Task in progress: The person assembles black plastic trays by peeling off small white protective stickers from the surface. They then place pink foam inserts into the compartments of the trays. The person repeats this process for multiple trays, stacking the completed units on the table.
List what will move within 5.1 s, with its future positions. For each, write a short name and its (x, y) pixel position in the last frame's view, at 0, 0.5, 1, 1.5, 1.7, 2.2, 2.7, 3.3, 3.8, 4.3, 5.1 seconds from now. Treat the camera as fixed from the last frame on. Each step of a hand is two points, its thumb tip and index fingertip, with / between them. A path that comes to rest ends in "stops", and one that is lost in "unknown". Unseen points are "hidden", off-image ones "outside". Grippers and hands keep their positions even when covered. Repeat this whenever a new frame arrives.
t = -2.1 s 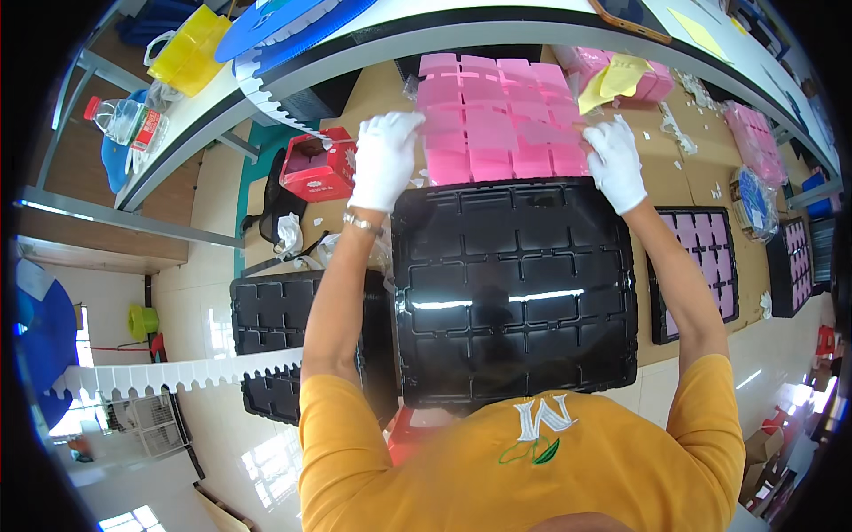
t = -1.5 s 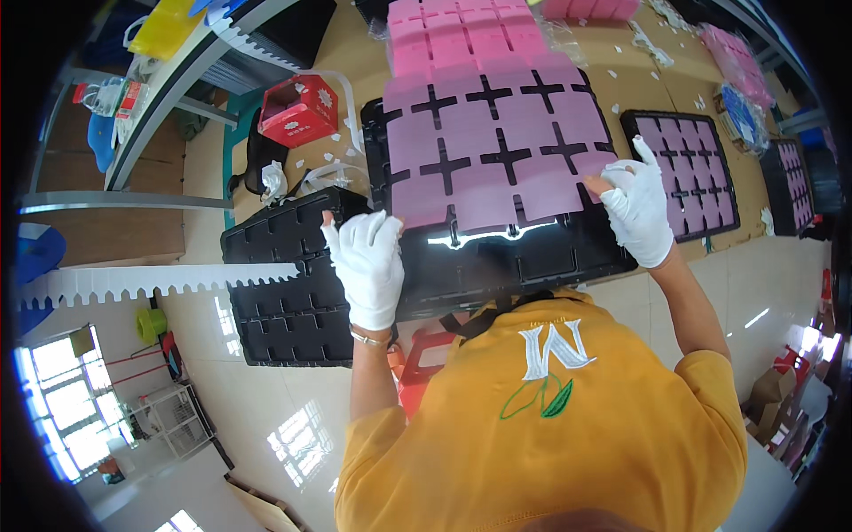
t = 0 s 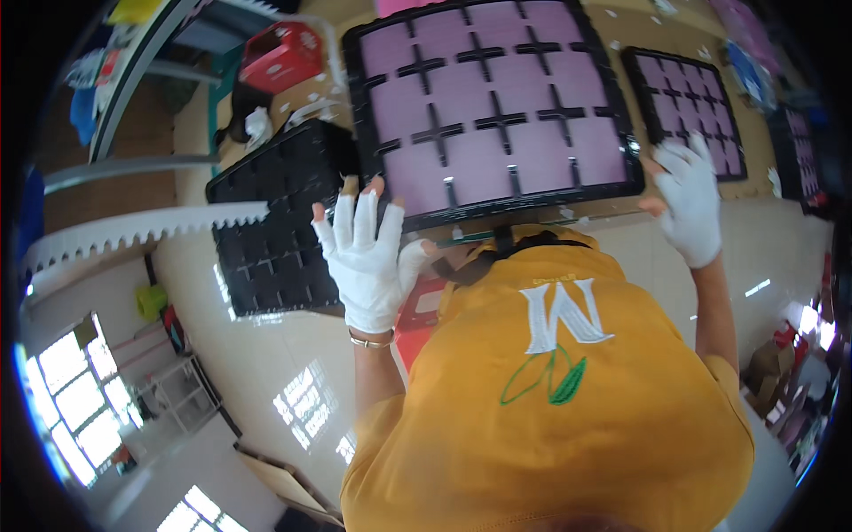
pink foam sheet: (490, 109) (490, 109) (490, 109) (490, 109) (490, 109) (490, 98) (514, 92) (696, 118) (687, 121) (700, 109) (700, 109)
black plastic tray: (490, 112) (490, 112) (490, 112) (490, 112) (490, 112) (489, 101) (518, 95) (696, 120) (688, 123) (700, 109) (700, 109)
left hand: (433, 238)/(396, 204) (429, 234)/(391, 197) (413, 208)/(382, 180) (391, 75)/(373, 55) (408, 71)/(387, 57) (345, 125)/(344, 119) (347, 111)/(349, 110) (634, 120)/(629, 119) (620, 123)/(604, 112) (645, 100)/(630, 76) (651, 185)/(651, 157)
right hand: (633, 206)/(648, 163) (602, 212)/(621, 152) (605, 167)/(620, 120) (555, 49)/(562, 23) (543, 44)/(553, 20) (620, 87)/(627, 82) (641, 78)/(640, 79) (736, 126)/(734, 127) (723, 125)/(720, 126) (703, 99)/(704, 88) (718, 175)/(724, 162)

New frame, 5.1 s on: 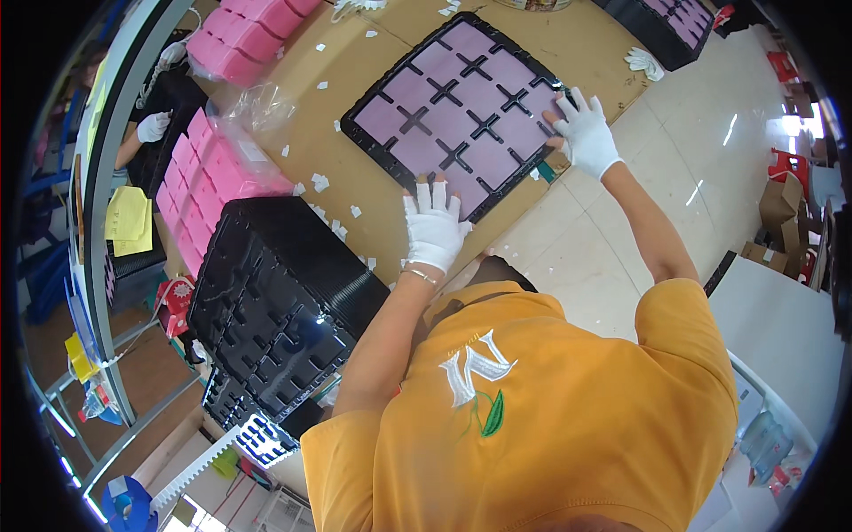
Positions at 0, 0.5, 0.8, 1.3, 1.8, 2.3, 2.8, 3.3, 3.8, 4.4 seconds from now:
white sticker strip: (122, 354) (122, 354) (122, 354) (122, 354) (122, 354) (140, 352) (142, 369) (151, 359) stops
small white sticker: hidden hidden hidden hidden hidden hidden (170, 357) (207, 325) stops
left hand: (466, 226)/(452, 195) (268, 324)/(239, 312) (169, 337)/(152, 336) (181, 291)/(164, 287) (173, 277)/(154, 281) (178, 323)/(171, 314) (180, 345)/(174, 344) (178, 343)/(170, 336) (176, 351)/(175, 343) (172, 355)/(169, 351)
right hand: (551, 136)/(554, 110) (508, 108)/(507, 89) (312, 188)/(295, 168) (191, 319)/(179, 306) (175, 306)/(170, 292) (174, 320)/(172, 310) (170, 351)/(172, 339) (208, 314)/(204, 305) (203, 303)/(201, 290) (164, 368)/(167, 359)

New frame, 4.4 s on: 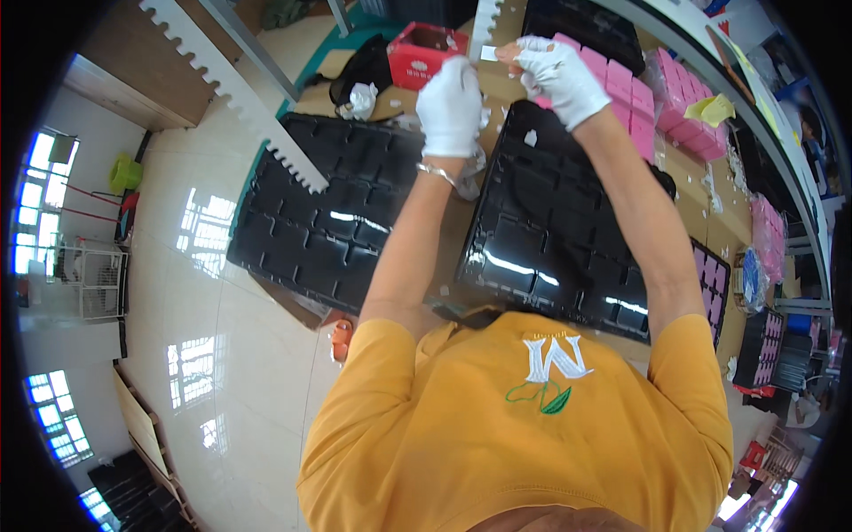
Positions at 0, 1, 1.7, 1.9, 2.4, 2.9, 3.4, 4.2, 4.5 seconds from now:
white sticker strip: (485, 24) (483, 15) (473, 1) (486, 0) (489, 4) outside outside stops
small white sticker: (489, 53) (498, 253) stops
small white sticker: hidden hidden (648, 179) (666, 203) (663, 202) (660, 200) stops
small white sticker: hidden hidden hidden hidden hidden (484, 31) (651, 247) (637, 302) (635, 302)
left hand: (468, 67)/(467, 61) (474, 63)/(482, 64) (448, 44)/(448, 43) (454, 40)/(458, 45) (467, 54)/(471, 55) (469, 54)/(465, 49) (427, 91)/(413, 73) (460, 252)/(439, 227) (474, 246)/(438, 202)
right hand: (500, 63)/(500, 66) (497, 46)/(496, 44) (643, 179)/(652, 172) (665, 200)/(667, 195) (607, 128)/(609, 122) (477, 30)/(481, 34) (651, 242)/(654, 235) (636, 302)/(647, 304) (634, 300)/(645, 304)

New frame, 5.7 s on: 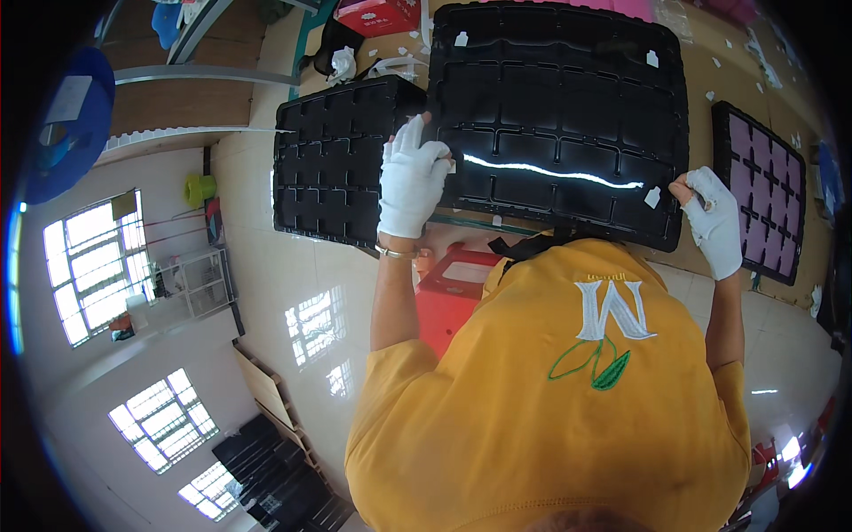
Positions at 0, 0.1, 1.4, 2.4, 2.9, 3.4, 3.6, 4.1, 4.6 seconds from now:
small white sticker: (461, 40) (461, 40) (459, 42) (462, 43) (459, 43) (459, 45) (440, 40) (462, 41) (463, 42)
left hand: (445, 164)/(442, 151) (445, 163)/(445, 150) (457, 42)/(455, 33) (453, 40)/(456, 34) (452, 38)/(454, 36) (449, 44)/(449, 40) (426, 46)/(427, 35) (455, 42)/(454, 31) (465, 42)/(417, 12)
right hand: (675, 188)/(683, 188) (674, 189)/(682, 188) (685, 200)/(692, 201) (684, 204)/(690, 204) (682, 203)/(690, 202) (684, 213)/(691, 213) (691, 218)/(697, 220) (681, 212)/(689, 212) (682, 207)/(688, 207)

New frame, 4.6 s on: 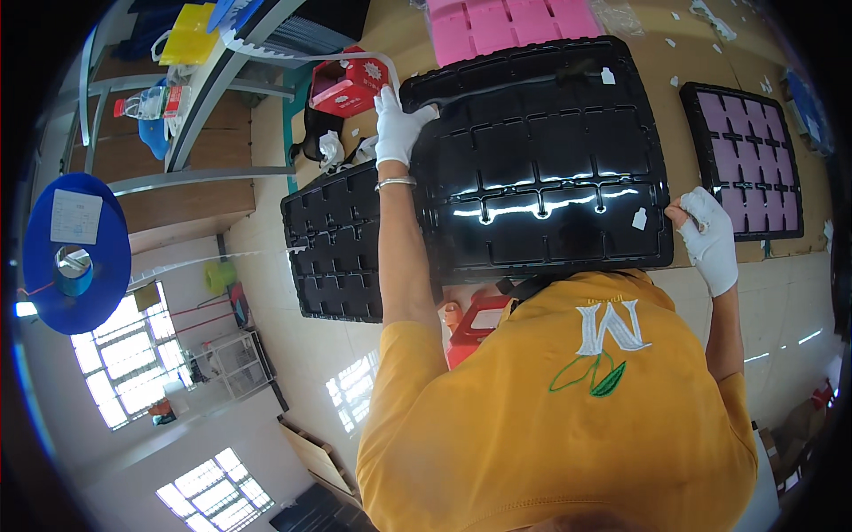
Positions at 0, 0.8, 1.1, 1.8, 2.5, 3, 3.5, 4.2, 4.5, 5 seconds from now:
left hand: (435, 106)/(383, 86) (422, 105)/(425, 97) (423, 109)/(425, 101) (423, 106)/(423, 97) (384, 119)/(382, 111) (432, 112)/(426, 93) (442, 109)/(396, 86) (425, 98)/(386, 86) (427, 107)/(433, 99) (427, 115)/(433, 105)
right hand: (672, 212)/(678, 210) (684, 215)/(690, 212) (685, 215)/(691, 211) (684, 215)/(689, 212) (689, 211)/(696, 209) (687, 212)/(693, 209) (678, 209)/(683, 205) (689, 215)/(694, 215) (689, 212)/(693, 211) (683, 209)/(687, 206)

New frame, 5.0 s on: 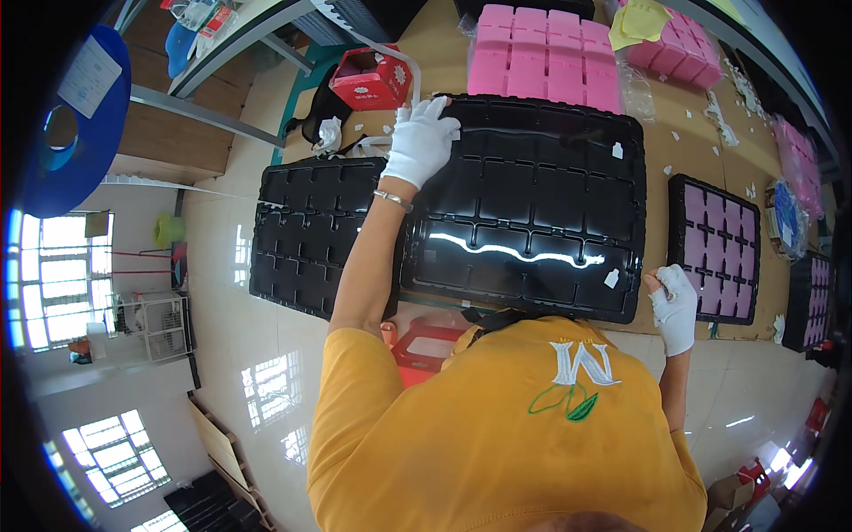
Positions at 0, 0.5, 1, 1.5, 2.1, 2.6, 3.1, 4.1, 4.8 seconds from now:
left hand: (443, 133)/(451, 126) (446, 127)/(448, 122) (449, 130)/(448, 122) (451, 129)/(449, 124) (402, 123)/(408, 112) (598, 141)/(597, 132) (599, 147)/(599, 135) (598, 147)/(601, 143) (600, 271)/(603, 266)
right hand: (648, 281)/(653, 279) (648, 283)/(652, 281) (650, 292)/(654, 291) (646, 286)/(651, 284) (657, 299)/(661, 300) (655, 295)/(661, 294) (661, 292)/(669, 291) (661, 311)/(670, 310) (656, 312)/(664, 309)

